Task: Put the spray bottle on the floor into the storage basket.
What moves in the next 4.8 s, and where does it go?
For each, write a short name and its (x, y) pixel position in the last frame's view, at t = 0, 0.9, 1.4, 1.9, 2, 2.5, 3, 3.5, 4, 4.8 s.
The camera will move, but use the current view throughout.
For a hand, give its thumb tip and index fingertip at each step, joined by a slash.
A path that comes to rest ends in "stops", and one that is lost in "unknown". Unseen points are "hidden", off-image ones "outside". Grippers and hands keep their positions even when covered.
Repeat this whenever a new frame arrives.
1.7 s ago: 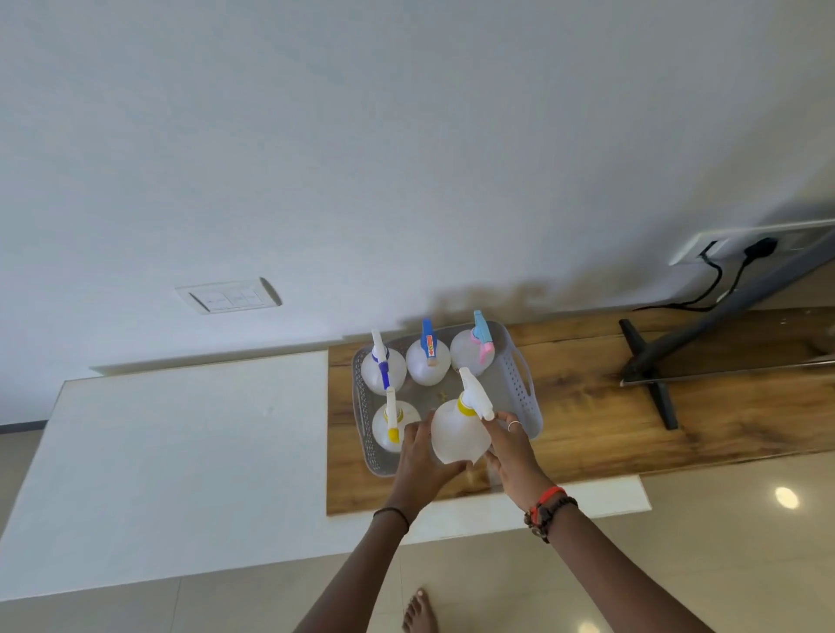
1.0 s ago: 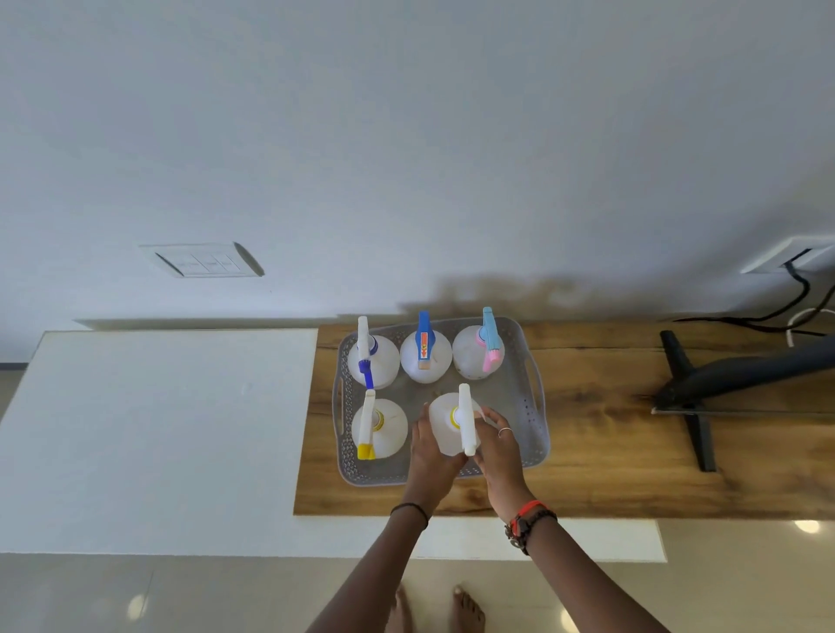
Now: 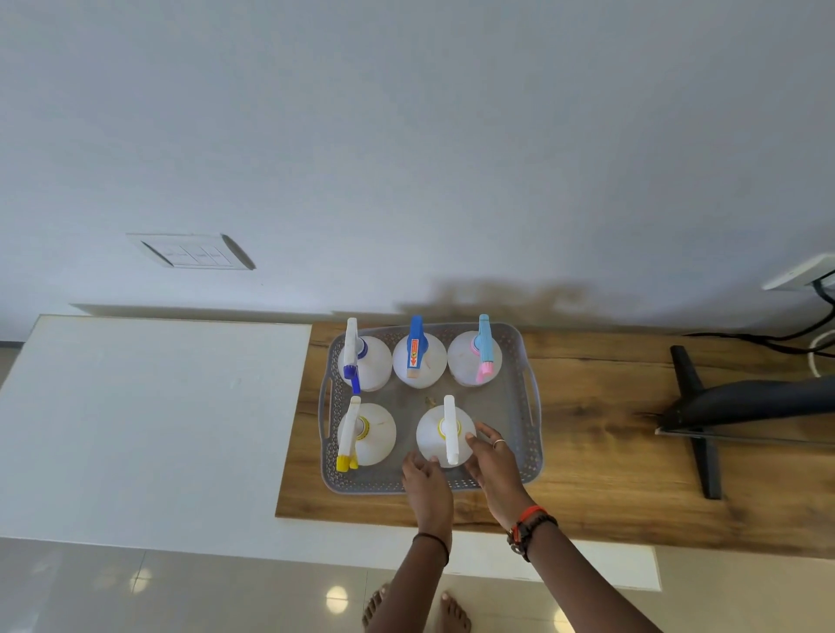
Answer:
white spray bottle with white nozzle and yellow collar: (446, 433) (430, 421) stops
left hand: (434, 467)/(417, 454) (427, 442)/(409, 442) (417, 471)/(406, 460) (292, 559)/(299, 549) (249, 585)/(261, 573) outside outside outside outside outside
right hand: (468, 439)/(475, 424) (452, 428)/(457, 415) (467, 462)/(459, 453) (385, 521)/(383, 519) (359, 543)/(352, 545) outside outside outside outside outside

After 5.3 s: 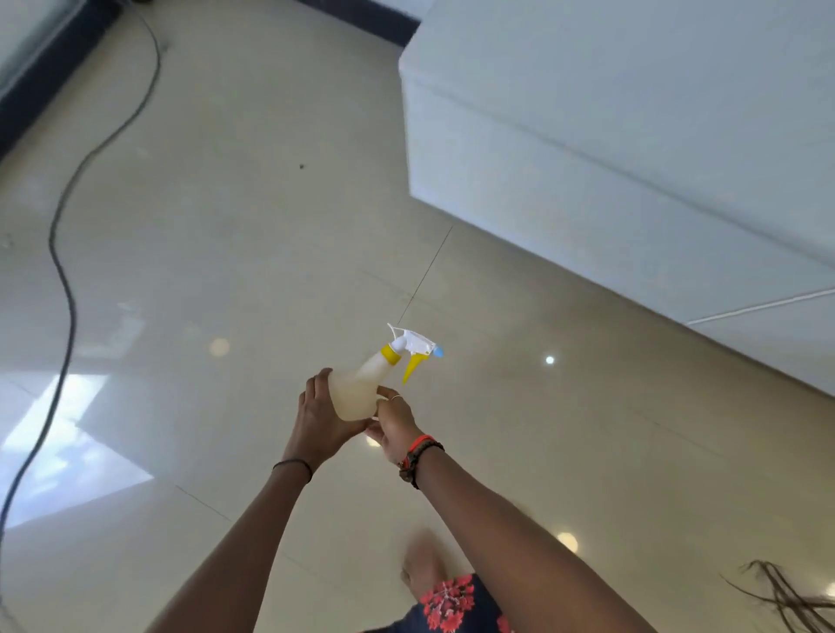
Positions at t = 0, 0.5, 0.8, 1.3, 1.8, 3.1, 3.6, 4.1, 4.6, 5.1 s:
cream spray bottle with yellow trigger and blue nozzle tip: (365, 382) (487, 301) (677, 260) outside outside outside outside outside outside outside
left hand: (374, 423)/(337, 375) (524, 366)/(453, 282) (767, 367)/(667, 218) outside outside outside outside outside outside outside
right hand: (377, 407)/(366, 391) (523, 305)/(506, 308) (742, 255)/(704, 260) outside outside outside outside outside outside outside

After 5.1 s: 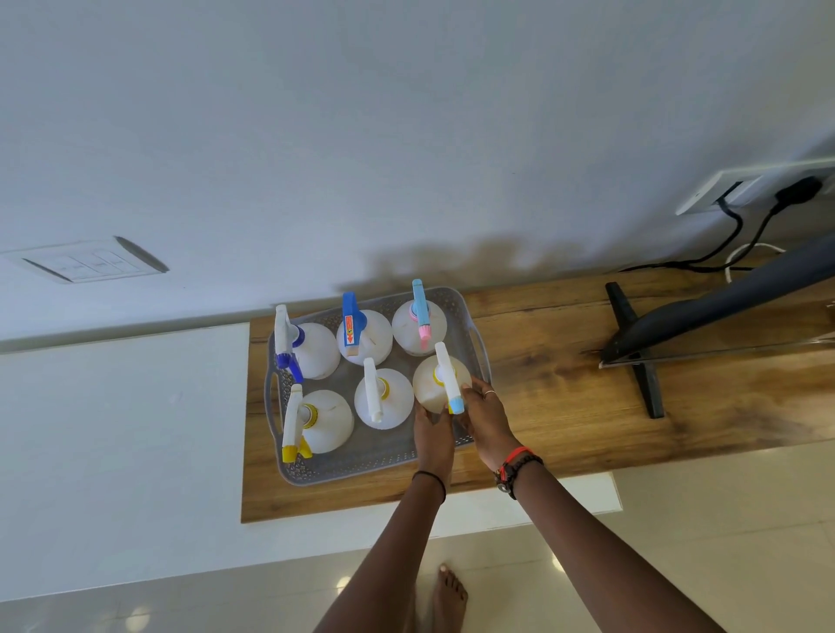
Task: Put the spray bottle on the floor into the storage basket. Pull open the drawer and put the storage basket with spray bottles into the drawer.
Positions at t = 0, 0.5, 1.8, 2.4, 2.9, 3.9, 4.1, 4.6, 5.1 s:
left hand: (451, 407)/(433, 391) (429, 431)/(424, 422) (364, 614)/(364, 603) (345, 591)/(342, 580) (351, 578)/(347, 564) (375, 573)/(369, 558) (379, 573)/(374, 557) (382, 575)/(382, 555) (377, 569)/(375, 547)
right hand: (464, 390)/(463, 380) (482, 417)/(476, 409) (574, 589)/(567, 580) (587, 553)/(605, 506) (588, 539)/(609, 501) (610, 547)/(614, 499) (619, 549)/(617, 530) (600, 543)/(600, 509) (613, 522)/(609, 493)

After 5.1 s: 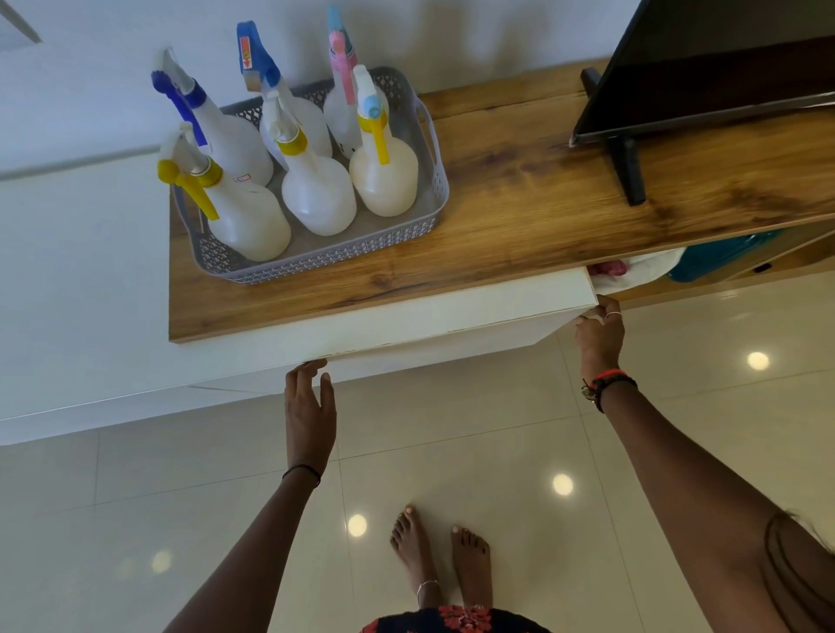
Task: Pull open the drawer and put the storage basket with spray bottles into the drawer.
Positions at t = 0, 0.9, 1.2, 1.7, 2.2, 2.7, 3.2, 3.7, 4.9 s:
white drawer: (402, 354) (397, 362) (394, 368) (399, 374) (399, 391) (400, 411) (405, 426) (411, 446) (418, 472)
left hand: (324, 379)/(323, 362) (339, 398)/(335, 378) (345, 415)/(343, 376) (343, 428)/(345, 383) (345, 473)/(349, 428) (360, 508)/(361, 459) (370, 538)/(368, 492) (371, 550)/(374, 545) (331, 495)/(336, 499)
right hand: (588, 328)/(584, 303) (591, 344)/(591, 322) (547, 362)/(557, 323) (464, 411)/(449, 359) (471, 445)/(455, 398) (474, 481)/(456, 439) (476, 513)/(461, 469) (496, 542)/(473, 535) (457, 463)/(454, 468)

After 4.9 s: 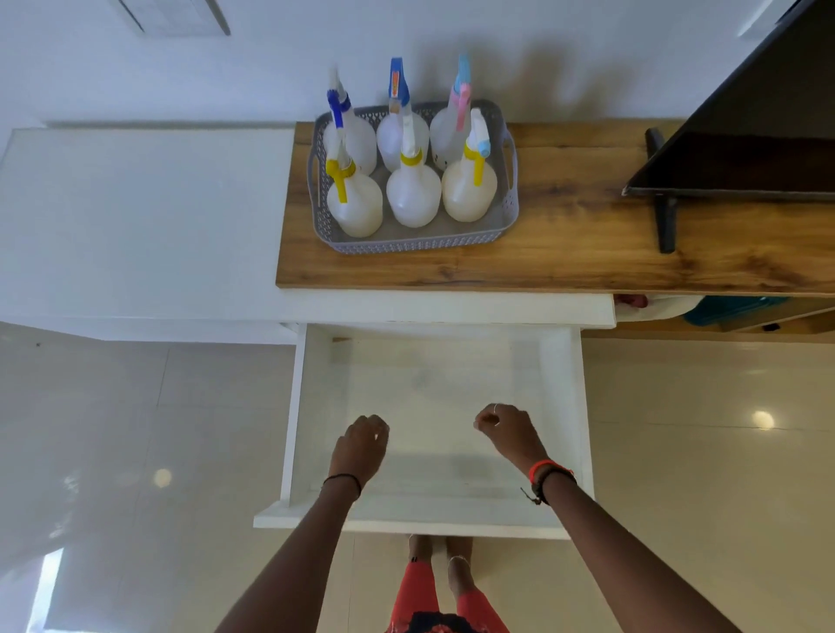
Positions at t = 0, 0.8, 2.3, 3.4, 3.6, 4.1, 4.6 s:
white spray bottle with white nozzle and yellow collar: (414, 185) (414, 185) (429, 283) (440, 448) (437, 448) (437, 429) (437, 422)
cream spray bottle with yellow trigger and blue nozzle tip: (471, 180) (471, 180) (491, 283) (505, 447) (499, 448) (489, 430) (482, 423)
grey plastic storage basket with spray bottles: (412, 179) (412, 179) (430, 272) (443, 432) (439, 435) (439, 417) (438, 409)
left hand: (382, 424)/(383, 430) (298, 187)/(303, 194) (321, 281)/(329, 267) (322, 450)/(332, 430) (328, 453)/(337, 435) (346, 435)/(352, 421) (358, 425)/(363, 412)
right hand: (481, 422)/(477, 426) (527, 174)/(526, 174) (544, 290)/(534, 276) (554, 447)/(543, 433) (545, 449)/(535, 436) (527, 434)/(521, 422) (518, 429)/(512, 420)

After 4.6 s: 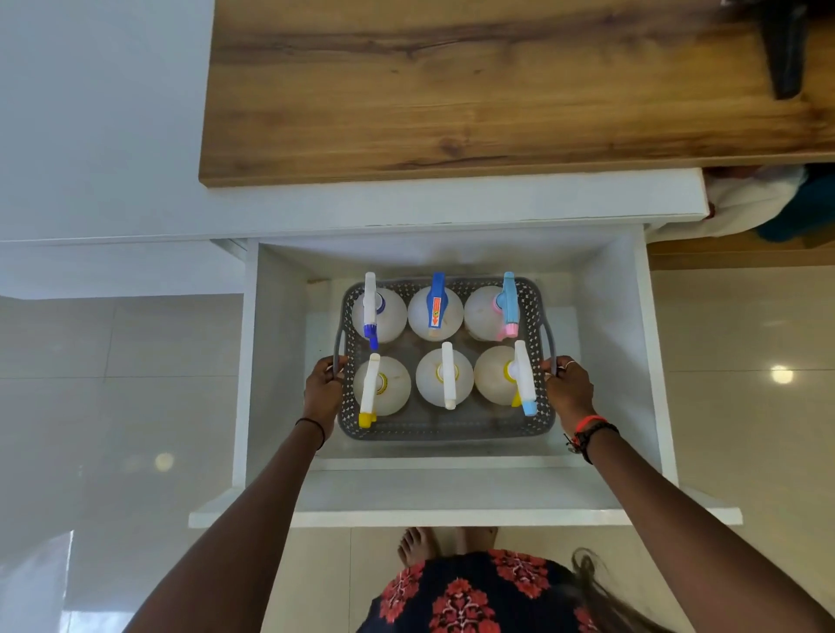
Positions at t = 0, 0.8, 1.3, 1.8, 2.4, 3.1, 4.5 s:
white spray bottle with white nozzle and yellow collar: (445, 376) (443, 377) (443, 377) (443, 377) (444, 368) (441, 304) hidden
cream spray bottle with yellow trigger and blue nozzle tip: (505, 375) (501, 376) (501, 376) (501, 376) (501, 367) (498, 303) hidden
grey plastic storage basket with spray bottles: (445, 359) (443, 359) (443, 359) (443, 359) (445, 352) (442, 301) hidden
white drawer: (453, 381) (453, 381) (453, 381) (453, 381) (452, 374) (447, 327) (445, 268)
left hand: (341, 385)/(347, 369) (345, 382)/(340, 362) (320, 429)/(316, 407) (412, 517)/(407, 496) (410, 496)/(407, 468) (406, 401)/(372, 418) (390, 303)/(369, 295)
right hand: (553, 380)/(543, 370) (548, 381)/(547, 365) (568, 421)/(555, 411) (510, 499)/(510, 486) (510, 495)/(508, 464) (513, 397)/(516, 399) (534, 296)/(535, 273)

